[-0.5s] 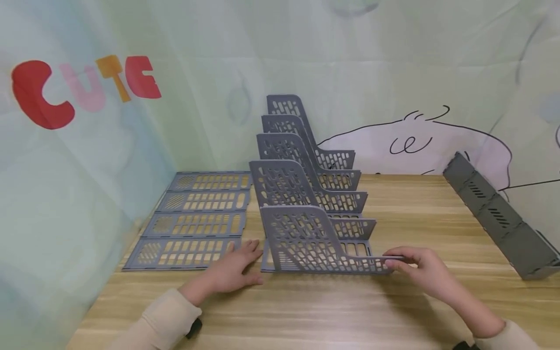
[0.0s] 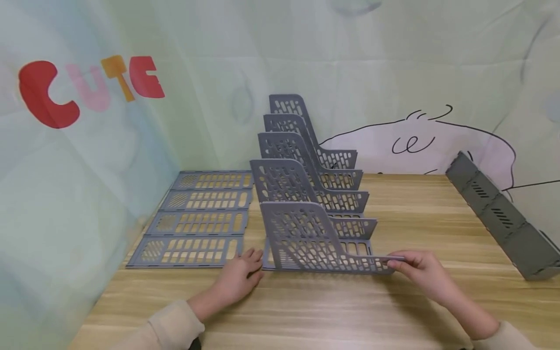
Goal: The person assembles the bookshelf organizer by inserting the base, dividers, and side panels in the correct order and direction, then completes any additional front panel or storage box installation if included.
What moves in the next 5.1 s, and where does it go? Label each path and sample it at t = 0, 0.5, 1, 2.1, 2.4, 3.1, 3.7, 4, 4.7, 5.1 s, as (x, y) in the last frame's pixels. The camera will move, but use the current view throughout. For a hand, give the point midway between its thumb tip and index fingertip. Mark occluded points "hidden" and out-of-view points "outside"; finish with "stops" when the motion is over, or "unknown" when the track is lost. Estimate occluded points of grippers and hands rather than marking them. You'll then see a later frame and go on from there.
gray perforated divider panel: (308, 244) (290, 244) (291, 244) (291, 243) (293, 244) (292, 246) (297, 250) (309, 254) (358, 270) (380, 273)
gray organizer base with dividers: (310, 191) (310, 191) (310, 191) (310, 191) (310, 191) (309, 190) (312, 189) (319, 187) (350, 188) (369, 188)
left hand: (254, 265) (257, 266) (259, 266) (245, 209) (278, 193) (282, 175) (257, 171) (251, 178) (254, 212) (265, 222)
right hand: (374, 259) (357, 259) (357, 259) (361, 261) (359, 265) (363, 266) (382, 246) (402, 236) (443, 220) (456, 218)

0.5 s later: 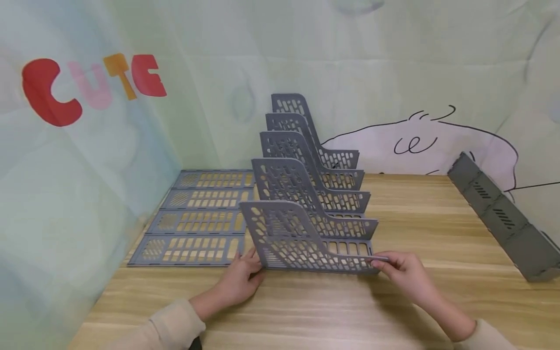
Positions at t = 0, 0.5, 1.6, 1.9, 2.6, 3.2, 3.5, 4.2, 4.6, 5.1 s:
gray perforated divider panel: (291, 244) (292, 244) (292, 242) (294, 244) (293, 245) (298, 250) (310, 254) (360, 270) (381, 274) (399, 276)
gray organizer base with dividers: (311, 191) (311, 191) (311, 191) (311, 191) (311, 189) (313, 188) (320, 186) (351, 188) (371, 188) (381, 190)
left hand: (258, 265) (259, 266) (247, 208) (279, 193) (283, 174) (258, 171) (253, 177) (255, 211) (267, 221) (276, 237)
right hand: (358, 259) (358, 260) (362, 261) (360, 265) (364, 267) (383, 247) (404, 237) (446, 221) (458, 219) (452, 220)

